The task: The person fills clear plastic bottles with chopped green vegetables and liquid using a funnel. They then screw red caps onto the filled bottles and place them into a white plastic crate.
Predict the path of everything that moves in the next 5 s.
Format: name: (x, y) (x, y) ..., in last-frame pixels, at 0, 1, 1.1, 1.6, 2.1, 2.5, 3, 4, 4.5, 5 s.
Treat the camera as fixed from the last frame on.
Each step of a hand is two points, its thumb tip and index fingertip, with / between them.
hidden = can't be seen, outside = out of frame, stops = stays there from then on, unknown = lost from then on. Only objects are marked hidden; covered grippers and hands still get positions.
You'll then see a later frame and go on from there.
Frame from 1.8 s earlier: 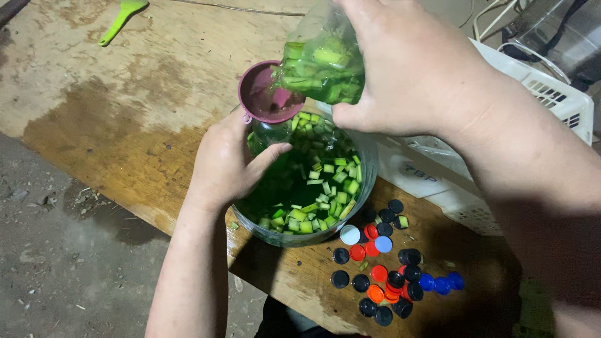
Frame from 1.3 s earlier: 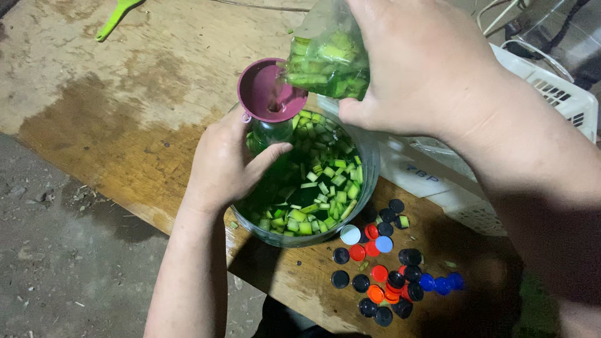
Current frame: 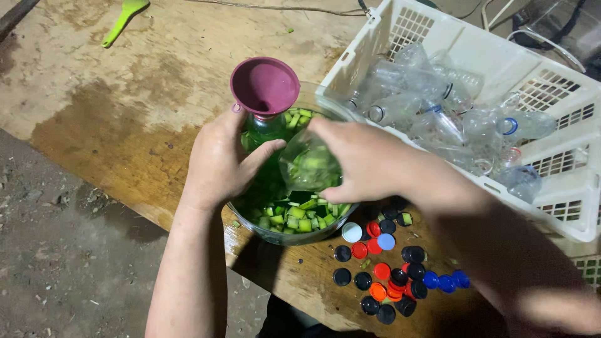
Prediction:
clear plastic scoop cup: (311, 162) (309, 186) stops
purple funnel: (265, 86) (266, 77) (271, 73) (308, 109) (313, 144) (325, 147) stops
plastic bottle of green liquid: (266, 146) (269, 146) (268, 145) (263, 134) (269, 134) (268, 118) (435, 161) (477, 269) (467, 259) (470, 282)
red bottle cap: hidden hidden hidden hidden hidden hidden hidden hidden (426, 281) (530, 307)
left hand: (281, 144)/(259, 113) (286, 154)/(271, 103) (286, 152)/(271, 104) (277, 137)/(257, 93) (282, 138)/(264, 95) (281, 125)/(261, 76) (446, 193)/(436, 116) (484, 293)/(498, 245) (475, 274)/(483, 226) (473, 303)/(492, 263)
right hand: (324, 194)/(309, 135) (286, 106)/(292, 78) (296, 103)/(304, 75) (326, 124)/(322, 105) (326, 139)/(325, 123) (354, 129)/(359, 110) (534, 191)/(553, 174) (395, 284)/(395, 247) (421, 288)/(426, 274) (521, 316)/(539, 297)

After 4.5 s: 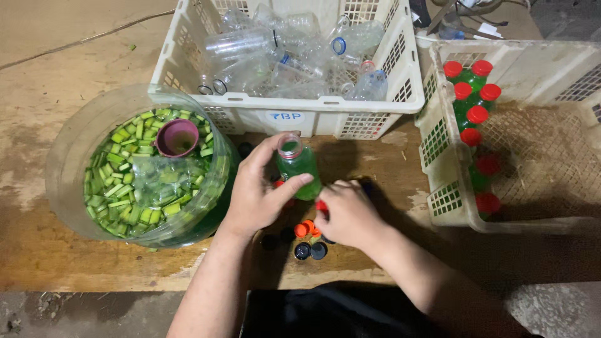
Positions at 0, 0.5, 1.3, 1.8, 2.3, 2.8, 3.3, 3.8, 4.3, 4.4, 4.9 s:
plastic bottle of green liquid: (298, 169) (321, 186) (341, 202) (337, 204) (347, 203) (359, 199) (397, 180) (535, 148) (553, 98) (539, 100) (479, 135)
red bottle cap: (321, 206) (348, 178) (350, 187) (349, 197) (356, 191) (369, 197) (399, 164) (561, 121) (583, 67) (566, 73) (491, 114)
left hand: (310, 177)/(294, 136) (332, 200)/(328, 161) (351, 216)/(352, 175) (355, 217)/(354, 188) (369, 207)/(361, 184) (381, 212)/(377, 182) (415, 197)/(410, 152) (525, 168)/(559, 100) (552, 111)/(596, 47) (535, 113)/(580, 52) (489, 126)/(500, 102)
right hand: (320, 213)/(319, 200) (351, 189)/(345, 167) (360, 193)/(342, 183) (354, 207)/(341, 190) (342, 198)/(367, 184) (357, 211)/(377, 187) (416, 208)/(436, 160) (511, 171)/(559, 122) (538, 121)/(566, 86) (526, 119)/(553, 86) (476, 144)/(495, 120)

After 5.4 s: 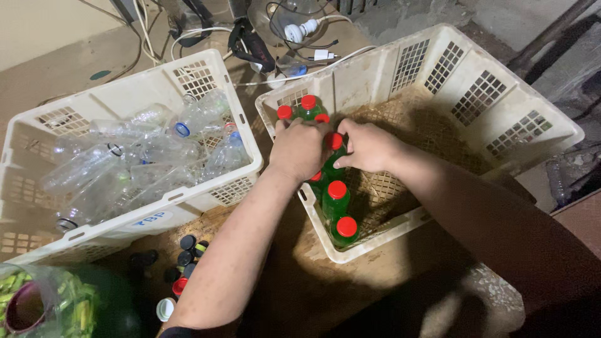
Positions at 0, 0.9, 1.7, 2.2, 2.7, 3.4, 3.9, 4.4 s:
plastic bottle of green liquid: (334, 161) (314, 161) stops
red bottle cap: (335, 142) (324, 148) stops
empty clear bottle with blue neck ring: hidden hidden hidden hidden (161, 146) (164, 150) (158, 144) (147, 141)
left hand: (328, 153)/(327, 136) (286, 152)/(272, 114) (132, 182)/(111, 158) (162, 209)/(151, 185) (167, 173)/(148, 146) (198, 191)/(212, 167) (206, 193)/(217, 173) (190, 183)/(194, 157)
right hand: (338, 166)/(344, 136) (302, 129)/(301, 104) (139, 183)/(137, 172) (166, 181)/(158, 162) (174, 161)/(160, 125) (193, 153)/(177, 123) (182, 147)/(182, 118) (166, 128)/(170, 108)

